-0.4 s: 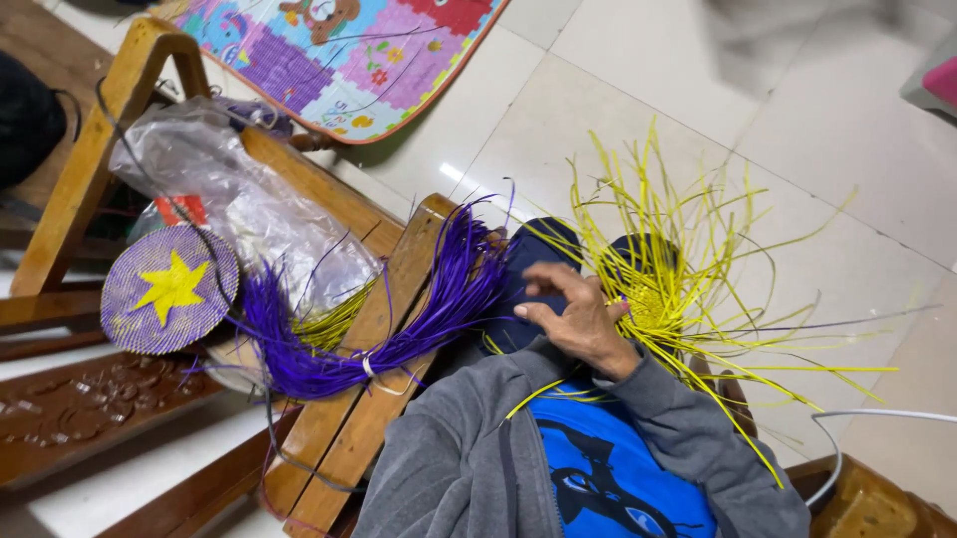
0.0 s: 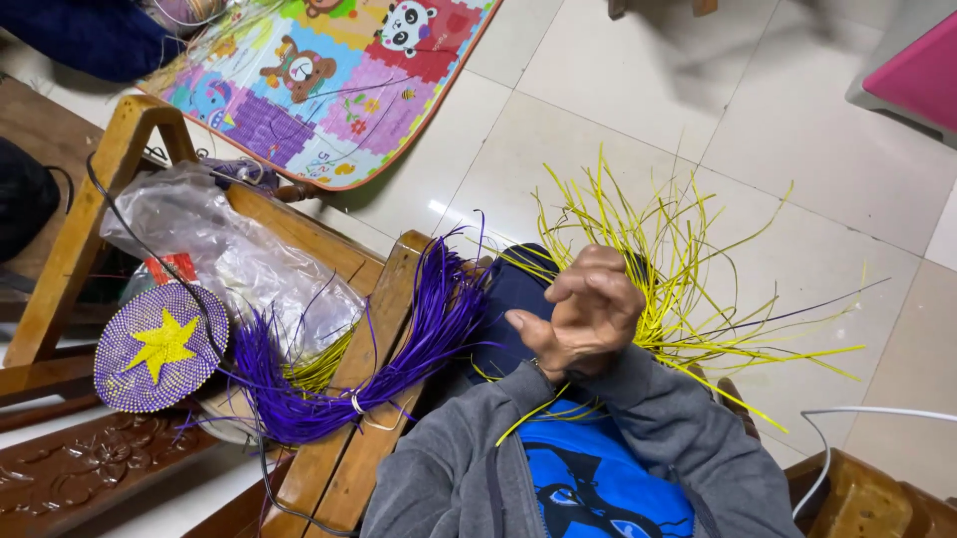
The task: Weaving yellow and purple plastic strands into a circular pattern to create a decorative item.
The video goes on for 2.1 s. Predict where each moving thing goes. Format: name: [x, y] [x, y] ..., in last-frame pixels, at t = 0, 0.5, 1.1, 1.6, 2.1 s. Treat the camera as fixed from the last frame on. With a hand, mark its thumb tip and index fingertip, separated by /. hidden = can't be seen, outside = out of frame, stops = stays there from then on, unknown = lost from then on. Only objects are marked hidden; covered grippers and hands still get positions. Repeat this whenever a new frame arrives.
single purple plastic strand: hidden hidden hidden [457, 353] [489, 344]
left hand: [623, 304]/[609, 291] [548, 329]/[537, 315] [522, 346]/[510, 334] [574, 340]/[560, 329] [598, 314]/[583, 303]
right hand: [510, 312]/[593, 277] [537, 296]/[627, 266] [476, 293]/[482, 286] [474, 346]/[479, 352] [515, 330]/[508, 336]

